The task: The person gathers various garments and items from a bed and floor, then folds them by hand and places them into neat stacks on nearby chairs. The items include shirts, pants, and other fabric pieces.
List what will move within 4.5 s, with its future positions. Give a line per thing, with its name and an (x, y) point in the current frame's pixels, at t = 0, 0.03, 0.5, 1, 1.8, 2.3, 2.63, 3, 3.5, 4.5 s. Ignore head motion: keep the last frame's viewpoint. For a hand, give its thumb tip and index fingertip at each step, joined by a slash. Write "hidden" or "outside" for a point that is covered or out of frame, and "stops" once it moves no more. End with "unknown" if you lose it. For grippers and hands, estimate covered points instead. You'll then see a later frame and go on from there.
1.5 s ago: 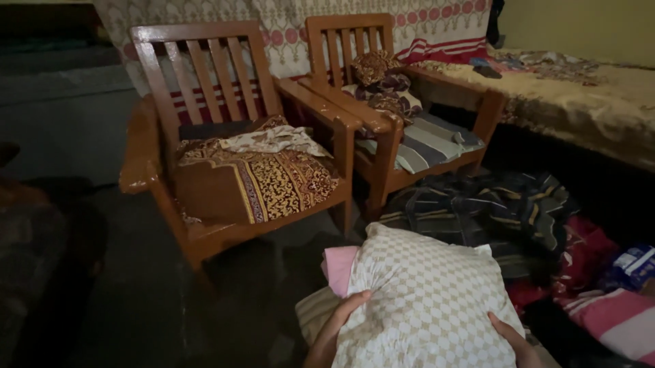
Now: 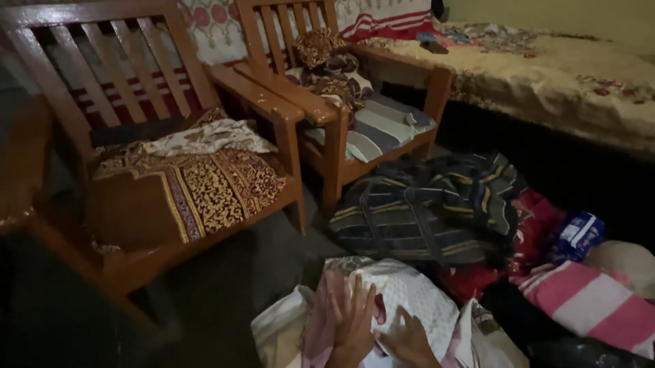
white checkered bag: (404, 305) (406, 303) (405, 305) (403, 307) (389, 344) (363, 331) (311, 355) (304, 356) (319, 344) (293, 360)
pink embroidered garment: (327, 322) (327, 321) (329, 320) (330, 318) outside stops

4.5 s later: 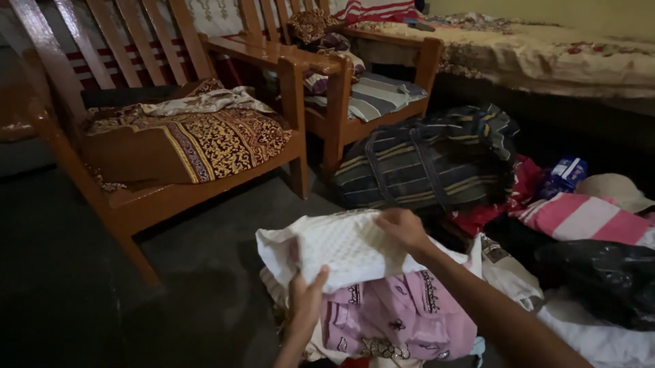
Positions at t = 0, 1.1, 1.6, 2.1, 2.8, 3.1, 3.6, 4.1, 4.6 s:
white checkered bag: (343, 248) (287, 265) (226, 286) (249, 286) stops
pink embroidered garment: (397, 315) (397, 315) (391, 289) (397, 279) (392, 281) (396, 281) (398, 288) (392, 288) (393, 285)
left hand: (327, 270)/(325, 269) (226, 292)/(231, 289) (221, 326)/(207, 324) (355, 276)/(339, 257) (353, 289)/(358, 262) (359, 313)/(368, 283) (361, 291)/(360, 284) (362, 283)/(336, 276) (358, 280)/(356, 276)
right hand: (376, 219)/(378, 219) (335, 238)/(333, 232) (339, 207)/(345, 196) (420, 246)/(427, 246) (425, 251)/(419, 255) (435, 273)/(434, 273) (456, 314)/(449, 292) (406, 291)/(408, 281) (380, 314)/(370, 262)

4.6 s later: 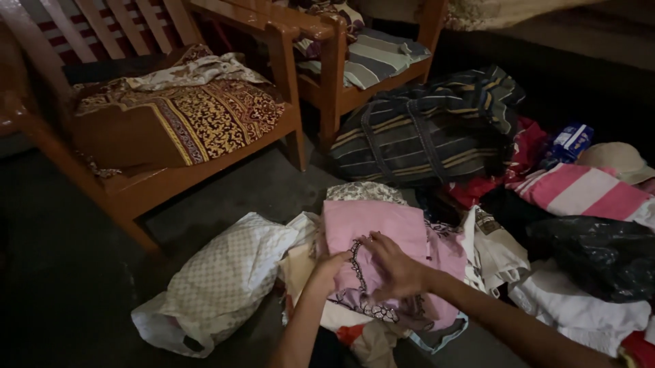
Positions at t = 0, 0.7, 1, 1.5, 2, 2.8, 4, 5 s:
pink embroidered garment: (387, 261) (390, 266) (391, 270) (402, 269) (396, 266) (389, 258) (388, 260) (386, 265)
left hand: (349, 254)/(348, 249) (345, 300)/(343, 289) (349, 306)/(331, 277) (354, 246)/(331, 236) (437, 300)/(439, 279) (415, 283)/(431, 273) (399, 246)/(398, 227) (336, 243)/(358, 251)
right hand: (371, 298)/(361, 240) (385, 294)/(355, 254) (392, 236)/(380, 208) (407, 201)/(385, 189) (399, 203)/(378, 188) (406, 195)/(389, 186) (428, 178)/(426, 167) (391, 216)/(387, 199)

